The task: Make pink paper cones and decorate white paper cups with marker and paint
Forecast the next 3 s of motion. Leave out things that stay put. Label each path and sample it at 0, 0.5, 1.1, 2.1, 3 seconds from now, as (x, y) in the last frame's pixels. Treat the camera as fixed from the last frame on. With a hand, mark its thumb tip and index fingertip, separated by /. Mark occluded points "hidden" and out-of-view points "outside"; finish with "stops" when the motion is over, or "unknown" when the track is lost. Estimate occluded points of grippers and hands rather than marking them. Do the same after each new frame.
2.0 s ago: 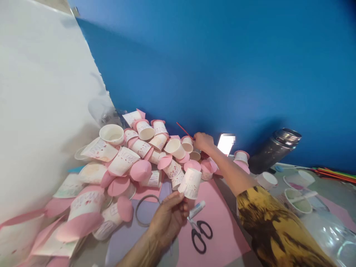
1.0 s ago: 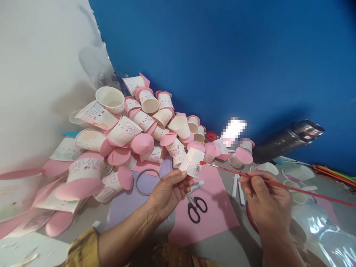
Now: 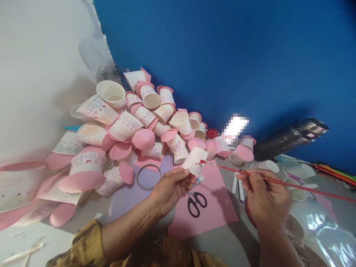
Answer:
long red paintbrush: (277, 182) (278, 184) (281, 183) (300, 178) (225, 109)
right hand: (251, 171)/(248, 173) (248, 174)/(246, 174) (251, 172)/(249, 173) (272, 167)/(265, 167) (220, 117)/(222, 118)

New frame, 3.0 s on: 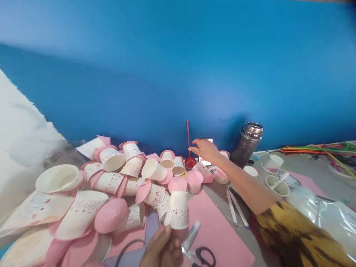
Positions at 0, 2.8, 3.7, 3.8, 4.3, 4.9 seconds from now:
decorated white paper cup: hidden (210, 207) (210, 207) (210, 207) (210, 207) (228, 199)
glue stick: (191, 236) (191, 236) (191, 236) (191, 236) (189, 230) (191, 228)
right hand: (190, 148)/(192, 147) (227, 206)/(227, 208) (225, 203)/(224, 209) (226, 203)/(224, 209) (212, 228)/(213, 189) (236, 187)/(224, 181)

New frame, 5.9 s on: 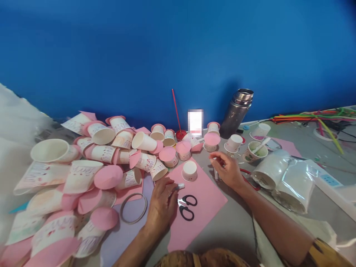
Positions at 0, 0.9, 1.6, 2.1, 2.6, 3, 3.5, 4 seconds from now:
decorated white paper cup: (190, 171) (190, 171) (190, 171) (190, 171) (204, 154) (223, 149) (223, 153) (221, 154)
glue stick: (179, 187) (177, 188) (177, 189) (154, 199) (141, 210) (155, 207) (165, 209) (172, 211)
left hand: (173, 189)/(178, 186) (172, 189)/(176, 187) (173, 191)/(176, 189) (151, 202)/(154, 198) (142, 213)/(141, 207) (156, 209)/(155, 204) (164, 213)/(165, 209) (170, 215)/(173, 211)
right hand: (212, 159)/(210, 157) (207, 166)/(205, 169) (206, 168)/(206, 171) (200, 177)/(201, 172) (206, 157)/(207, 148) (224, 147)/(226, 140) (229, 158)/(230, 159) (228, 176)/(222, 170)

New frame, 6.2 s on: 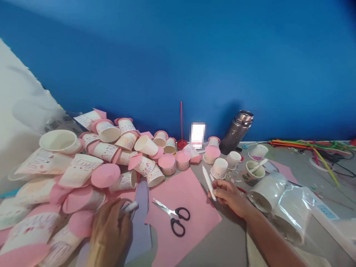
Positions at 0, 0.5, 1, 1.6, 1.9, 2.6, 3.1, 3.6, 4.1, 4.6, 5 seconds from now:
glue stick: (129, 208) (130, 216) (130, 216) (130, 216) (130, 216) (130, 216) (130, 216) (130, 216) (130, 216) (138, 204) (144, 195)
white marker: (209, 183) (208, 181) (189, 200) (212, 181) (217, 176) (217, 180) (218, 179) (213, 181) (193, 209) stops
black-handled scissors: (174, 216) (174, 216) (178, 219) (199, 194) (205, 189) (204, 186) stops
large pink paper sheet: (182, 217) (182, 217) (180, 219) (194, 244) (202, 250) (208, 260) (190, 242) (192, 255) (198, 249) stops
left hand: (125, 210)/(128, 201) (168, 234)/(174, 229) (170, 242)/(177, 233) outside/(197, 233) (178, 261)/(196, 258) outside/(209, 259) (192, 265)/(192, 252) outside/(196, 254) (124, 220)/(127, 202) (134, 208)/(136, 197) (145, 201)/(140, 185)
right hand: (213, 191)/(213, 193) (210, 201)/(204, 197) (188, 220)/(189, 214) (206, 197)/(209, 196) (212, 192)/(216, 191) (211, 192)/(216, 192) (211, 193)/(217, 194) (207, 194)/(205, 186) (195, 224)/(195, 221) (196, 221)/(196, 222) (197, 220)/(197, 221)

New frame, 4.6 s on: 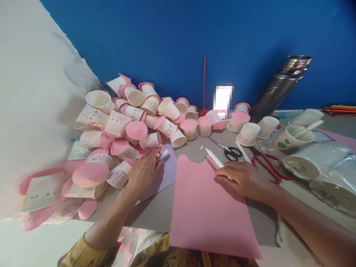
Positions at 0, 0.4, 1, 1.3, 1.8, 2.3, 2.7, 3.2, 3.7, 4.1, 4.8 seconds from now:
glue stick: (162, 156) (167, 149) (169, 156) stops
white marker: (217, 161) (218, 162) (219, 161) (218, 160) (222, 153) stops
metal ring: (153, 161) (153, 161) (153, 160) (160, 165) (207, 179) (201, 172) (199, 175) (195, 172) (191, 170) (195, 170) (193, 173)
left hand: (160, 160)/(160, 152) (168, 154)/(163, 142) (160, 168)/(157, 171) (163, 177)/(164, 180) (197, 191)/(199, 195) (193, 183)/(196, 185) (189, 185)/(194, 187) (199, 205)/(205, 187) (194, 197)/(202, 187) (197, 198)/(205, 185) (196, 197)/(203, 183)
right hand: (217, 175)/(217, 177) (218, 175)/(218, 177) (219, 175)/(219, 177) (219, 174)/(219, 176) (227, 167)/(226, 170) stops

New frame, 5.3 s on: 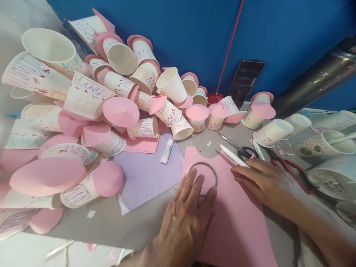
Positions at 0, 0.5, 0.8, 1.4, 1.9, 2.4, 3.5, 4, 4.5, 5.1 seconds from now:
white marker: (234, 156) (233, 157) (233, 157) (234, 157) (245, 153) (231, 138) (193, 139) (227, 155) (244, 168) (238, 197)
metal ring: (202, 179) (199, 173) stops
left hand: (201, 203)/(214, 190) (195, 195)/(210, 176) (202, 204)/(213, 184) (205, 207)/(212, 185) (201, 208)/(211, 184) (199, 210)/(212, 190) (205, 210)/(212, 195) (200, 209)/(212, 187) (200, 203)/(214, 183) (188, 191)/(203, 178)
right hand: (238, 175)/(234, 173) (237, 175)/(233, 173) (239, 175)/(234, 172) (240, 175)/(234, 171) (242, 172)/(234, 164) (231, 133)/(224, 138) (188, 133)/(199, 143) (225, 151)/(226, 158) (244, 164)/(239, 170) (232, 197)/(227, 195)

